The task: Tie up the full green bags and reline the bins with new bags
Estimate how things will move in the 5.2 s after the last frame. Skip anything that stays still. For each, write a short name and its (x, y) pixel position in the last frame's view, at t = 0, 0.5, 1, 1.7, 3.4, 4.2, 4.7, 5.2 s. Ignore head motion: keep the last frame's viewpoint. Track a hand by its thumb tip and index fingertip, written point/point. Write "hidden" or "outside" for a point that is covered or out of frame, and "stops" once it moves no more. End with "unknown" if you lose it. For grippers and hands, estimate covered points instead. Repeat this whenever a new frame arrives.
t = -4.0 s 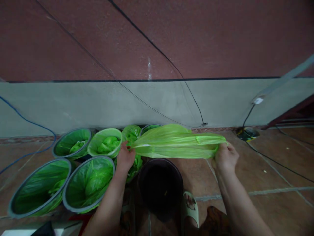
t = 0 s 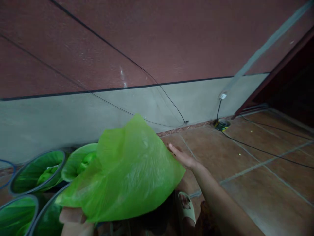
green plastic bin bag: hidden (135, 184) (132, 182) (150, 164) (153, 172) (148, 163) (145, 161) (133, 179)

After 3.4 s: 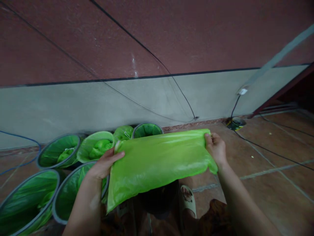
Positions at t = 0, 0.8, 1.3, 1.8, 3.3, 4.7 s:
green plastic bin bag: (159, 163) (155, 154) (152, 151) (140, 167) (159, 184) (159, 192)
right hand: (206, 134)/(205, 141) (189, 153)/(187, 152) (197, 145)/(196, 146) unknown

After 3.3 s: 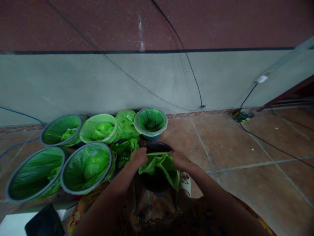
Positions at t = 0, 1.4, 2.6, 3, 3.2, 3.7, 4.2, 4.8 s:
green plastic bin bag: (159, 167) (159, 174) (159, 172) (160, 172) (160, 173) (162, 175) stops
left hand: (146, 158)/(148, 154) (146, 150)/(147, 151) (146, 148)/(145, 150) (141, 146)/(141, 148) (143, 147)/(143, 149) (147, 149)/(147, 151) (146, 148)/(145, 151) (145, 149)/(144, 151)
right hand: (168, 163)/(168, 162) (166, 155)/(168, 145) unknown

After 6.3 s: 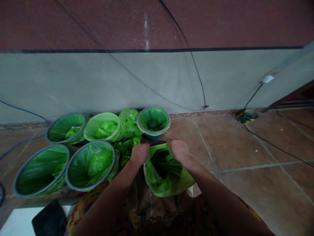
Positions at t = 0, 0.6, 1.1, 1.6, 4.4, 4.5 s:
green plastic bin bag: (166, 170) (161, 167) (160, 165) (160, 167) (163, 165) (163, 165)
left hand: (148, 148)/(147, 151) (135, 165)/(136, 160) (150, 144)/(151, 147) (145, 150)/(145, 156) (148, 186)/(146, 185) (149, 186)/(146, 185)

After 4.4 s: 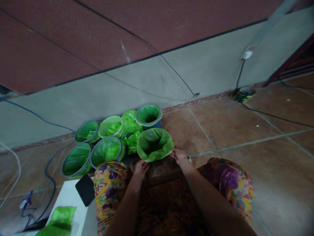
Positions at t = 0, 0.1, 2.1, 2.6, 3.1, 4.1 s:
left hand: (145, 160)/(143, 160) (146, 160)/(144, 160) (151, 161)/(148, 155) (162, 163)/(165, 164) (144, 159)/(148, 152) (141, 159)/(144, 160)

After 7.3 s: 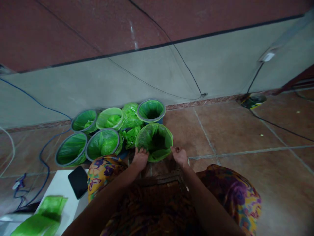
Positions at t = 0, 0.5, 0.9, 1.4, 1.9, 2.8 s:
left hand: (146, 159)/(149, 156) (158, 163)/(158, 162) (157, 164)/(158, 154) (158, 162)/(160, 161) (145, 156)/(149, 155) (157, 161)/(157, 161)
right hand: (172, 148)/(173, 151) (169, 149)/(168, 148) (169, 148)/(169, 146) (167, 160)/(163, 158) (177, 151)/(174, 150) (170, 155)/(166, 153)

